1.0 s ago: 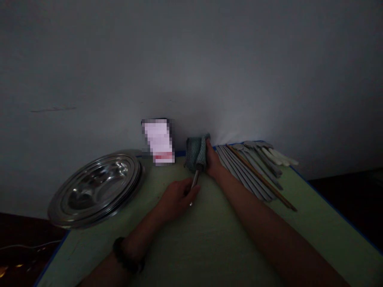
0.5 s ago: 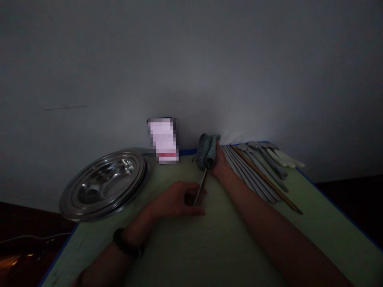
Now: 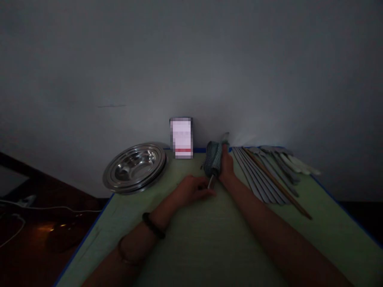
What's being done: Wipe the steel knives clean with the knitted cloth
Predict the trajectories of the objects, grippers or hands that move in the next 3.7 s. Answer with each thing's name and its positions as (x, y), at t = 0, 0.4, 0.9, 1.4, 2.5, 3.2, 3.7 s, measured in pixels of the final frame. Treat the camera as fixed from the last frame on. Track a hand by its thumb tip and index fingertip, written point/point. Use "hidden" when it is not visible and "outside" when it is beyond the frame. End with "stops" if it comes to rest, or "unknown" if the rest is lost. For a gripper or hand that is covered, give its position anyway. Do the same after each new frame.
steel table knife: (214, 174) (213, 164) (211, 162) (216, 180) (216, 179) (213, 164) (212, 175)
left hand: (216, 195)/(208, 195) (216, 196)/(205, 195) (211, 188)/(204, 191) (203, 210)/(198, 209) (211, 204)/(201, 205) (210, 187)/(203, 194) (206, 195)/(196, 198)
right hand: (223, 144)/(216, 153) (215, 145)/(210, 157) (216, 144)/(210, 153) (237, 146)/(222, 148) (232, 144)/(223, 149) (214, 149)/(214, 150) unknown

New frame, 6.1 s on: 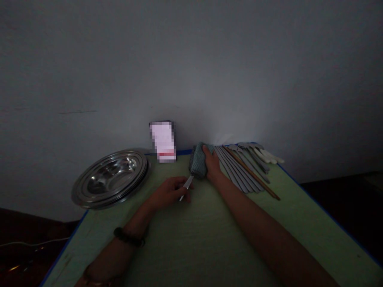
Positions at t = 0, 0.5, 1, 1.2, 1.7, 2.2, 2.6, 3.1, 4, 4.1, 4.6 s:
steel table knife: (191, 178) (193, 166) (197, 149) (199, 137) (188, 185) (186, 190) (185, 177) (192, 176) (195, 174) (196, 173) (201, 172)
blue-green knitted cloth: (200, 159) (192, 167) (206, 167) (216, 167) (214, 202) (208, 198) (208, 191) (231, 184) (244, 182) (244, 181) (220, 183)
left hand: (187, 191)/(193, 190) (191, 182)/(191, 189) (183, 170)/(183, 167) (162, 135)/(164, 128) (166, 183)/(168, 188) (163, 186)/(156, 205) (157, 173)/(150, 195) (162, 178)/(160, 193) (155, 179)/(150, 188) (157, 178)/(149, 186) (191, 173)/(180, 177)
right hand: (204, 145)/(204, 148) (199, 147)/(197, 157) unknown

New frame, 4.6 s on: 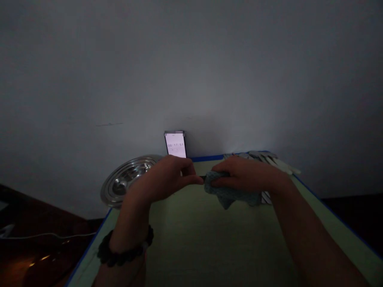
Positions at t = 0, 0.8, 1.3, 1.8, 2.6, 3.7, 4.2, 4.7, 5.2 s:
steel table knife: (212, 180) (207, 165) (181, 147) (178, 148) (196, 177) (231, 181) (235, 184) (234, 183) (235, 181)
blue-green knitted cloth: (231, 191) (252, 181) (242, 177) (241, 185) (219, 205) stops
left hand: (203, 181)/(193, 184) (168, 158)/(161, 165) (121, 117)/(133, 125) (117, 121)/(133, 123) (157, 135)/(162, 145) (228, 168)/(228, 172) (230, 166)/(223, 168) (234, 178)/(223, 162) (235, 176)/(226, 161)
right hand: (211, 184)/(217, 188) (231, 172)/(233, 179) (224, 166)/(226, 172) (220, 169)/(226, 174) (209, 207)/(195, 194) (251, 194)/(245, 180) (250, 198)/(242, 181) (247, 195)/(240, 179) (247, 202)/(241, 182)

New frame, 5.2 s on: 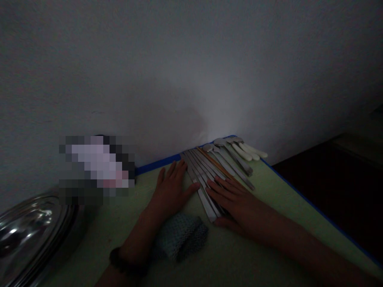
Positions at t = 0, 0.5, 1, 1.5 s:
left hand: (198, 185)/(186, 164) (200, 182)/(191, 161) (202, 182)/(195, 164) (208, 190)/(198, 164)
right hand: (214, 221)/(206, 191) (219, 218)/(211, 183) (235, 198)/(218, 186) (247, 190)/(225, 177)

